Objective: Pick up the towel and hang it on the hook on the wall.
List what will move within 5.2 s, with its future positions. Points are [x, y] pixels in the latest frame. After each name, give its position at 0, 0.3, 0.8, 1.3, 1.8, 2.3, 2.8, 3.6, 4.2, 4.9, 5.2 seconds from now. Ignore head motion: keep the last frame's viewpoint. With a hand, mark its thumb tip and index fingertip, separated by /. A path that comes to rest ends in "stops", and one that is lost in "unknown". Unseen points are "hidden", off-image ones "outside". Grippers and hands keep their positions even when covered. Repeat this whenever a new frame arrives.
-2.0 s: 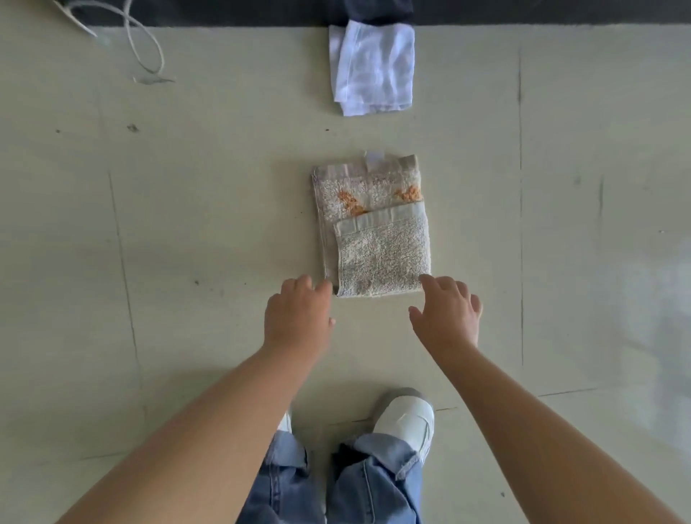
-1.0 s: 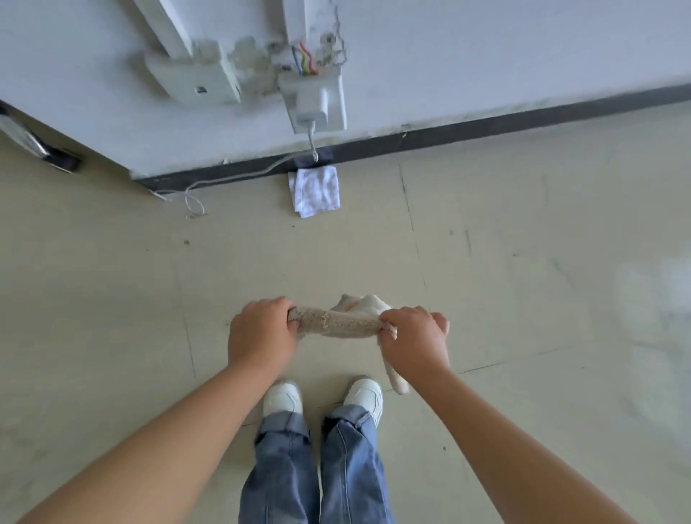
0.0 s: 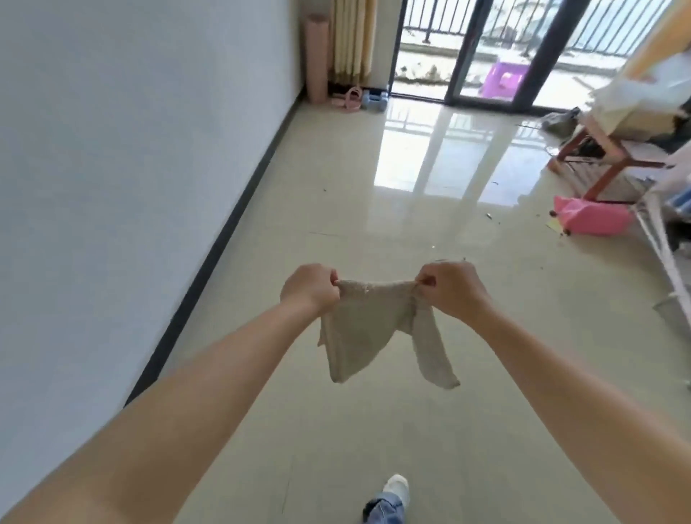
beige towel with orange pattern: [374, 322] [460, 211] [452, 100] [456, 45] [414, 12] outside outside outside outside outside outside
left hand: [332, 286]/[338, 285] [427, 173]/[427, 178] [435, 61]/[429, 75] [441, 4]/[439, 10] outside outside outside outside outside outside outside
right hand: [417, 280]/[415, 278] [505, 185]/[497, 191] [489, 72]/[482, 78] [478, 11]/[474, 16] outside outside outside outside outside outside outside

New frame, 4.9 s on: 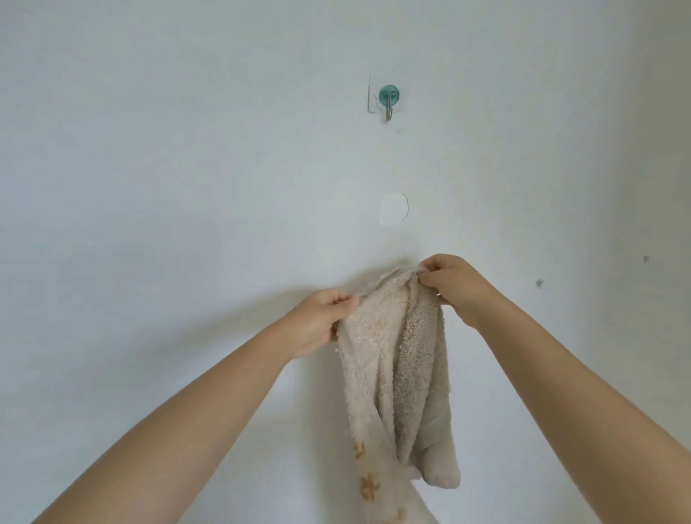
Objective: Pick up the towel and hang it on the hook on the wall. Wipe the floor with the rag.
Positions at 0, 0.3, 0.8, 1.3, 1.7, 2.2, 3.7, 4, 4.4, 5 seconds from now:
beige towel with orange pattern: [397, 384] [409, 390] [378, 291] [411, 238] [417, 268] [372, 292] hidden hidden hidden hidden
left hand: [358, 300]/[362, 308] [356, 328]/[352, 334] [355, 165]/[354, 168] [378, 83]/[368, 86] [381, 123]/[384, 130] [337, 214]/[342, 217] unknown
right hand: [417, 276]/[413, 278] [428, 268]/[404, 261] [420, 198]/[428, 195] [462, 95]/[444, 89] [460, 156]/[442, 150] [405, 233]/[396, 219] unknown

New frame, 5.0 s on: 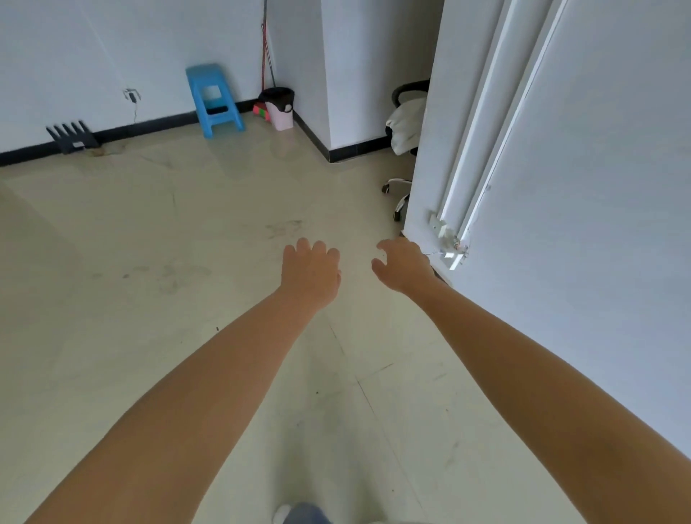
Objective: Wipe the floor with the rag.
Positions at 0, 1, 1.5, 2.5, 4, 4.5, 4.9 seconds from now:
white rag: [427, 294] [427, 294] [427, 294] [432, 344] [432, 365] [469, 385] [420, 376]
left hand: [336, 262]/[327, 250] [389, 239]/[388, 239] [387, 289]/[386, 288] [397, 320]/[401, 317] [394, 340]/[401, 338] [412, 349]/[423, 341] [409, 351]/[415, 351]
right hand: [375, 258]/[378, 243] [412, 274]/[413, 280] [419, 301]/[422, 299] [433, 349]/[431, 352] [426, 368]/[435, 363] [458, 380]/[470, 383] [411, 378]/[414, 381]

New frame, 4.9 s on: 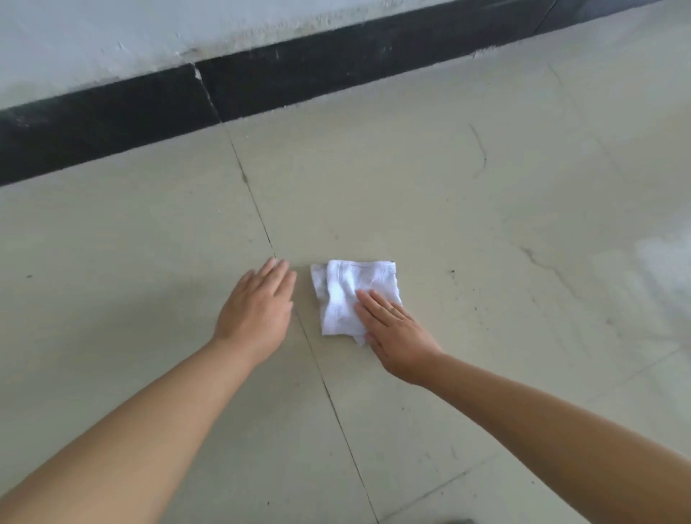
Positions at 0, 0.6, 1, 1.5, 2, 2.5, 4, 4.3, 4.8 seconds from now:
white rag: [357, 297] [368, 314] [436, 404] [463, 266] [472, 336] [416, 239] [620, 318] [552, 292] [662, 298]
left hand: [275, 316]/[277, 293] [338, 343]/[325, 336] [418, 395]/[421, 372] [441, 268]/[451, 239] [454, 328]/[467, 302] [391, 236]/[405, 217] [583, 348]/[559, 359] [520, 319]/[506, 316] [635, 311]/[607, 315]
right hand: [365, 329]/[359, 313] [398, 379]/[388, 342] [448, 451]/[449, 457] [456, 296]/[468, 268] [471, 372]/[486, 335] [433, 285]/[434, 244] [630, 351]/[626, 312] [575, 322]/[556, 293] [673, 328]/[671, 300]

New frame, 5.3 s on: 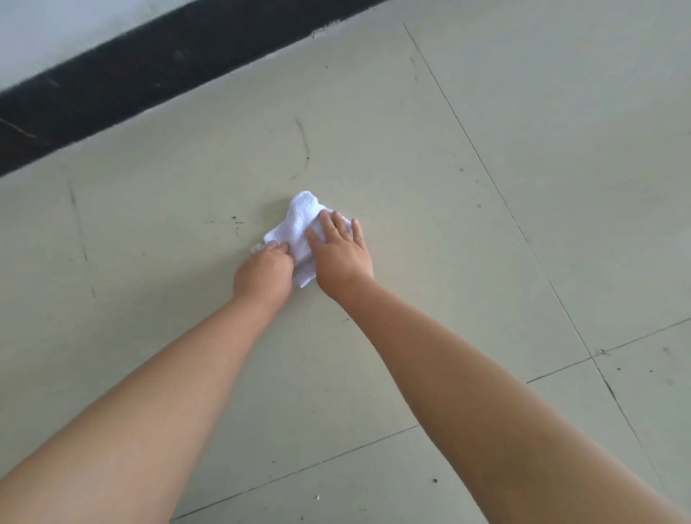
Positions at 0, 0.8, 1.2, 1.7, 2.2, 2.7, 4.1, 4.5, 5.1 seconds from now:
white rag: [302, 236] [384, 321] [240, 292] [253, 213] [303, 118] [259, 176] [370, 184] [400, 320] [392, 260]
left hand: [278, 263]/[280, 254] [341, 391]/[338, 367] [203, 300]/[212, 295] [222, 216]/[234, 208] [284, 131]/[290, 126] [236, 199]/[243, 196] [338, 192]/[339, 203] [374, 310]/[381, 310] [370, 266]/[377, 246]
right hand: [319, 253]/[310, 215] [414, 341]/[405, 302] [259, 313]/[253, 277] [274, 233]/[272, 200] [326, 126]/[326, 103] [278, 193]/[281, 163] [392, 204]/[398, 174] [412, 335]/[432, 303] [406, 280]/[429, 241]

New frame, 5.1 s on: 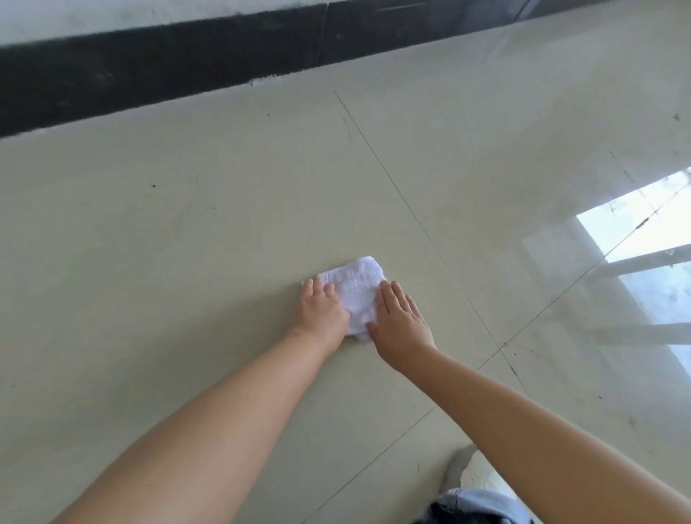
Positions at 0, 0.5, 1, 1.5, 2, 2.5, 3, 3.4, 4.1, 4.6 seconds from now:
white rag: [354, 294] [329, 302] [322, 185] [343, 126] [332, 216] [374, 221] [376, 359] [374, 355] [506, 211] [542, 205]
left hand: [338, 302]/[336, 283] [294, 327]/[288, 331] [301, 202]/[299, 175] [269, 222]/[272, 193] [260, 274]/[256, 250] [255, 314]/[257, 285] [357, 310]/[367, 288] [336, 338]/[352, 323] [496, 241]/[494, 222] [510, 231]/[497, 213]
right hand: [370, 310]/[383, 274] [357, 348]/[332, 321] [323, 203]/[314, 174] [341, 143]/[340, 119] [339, 234]/[327, 211] [377, 243]/[371, 222] [397, 396]/[378, 389] [376, 388]/[367, 347] [513, 231]/[502, 210] [550, 223]/[534, 209]

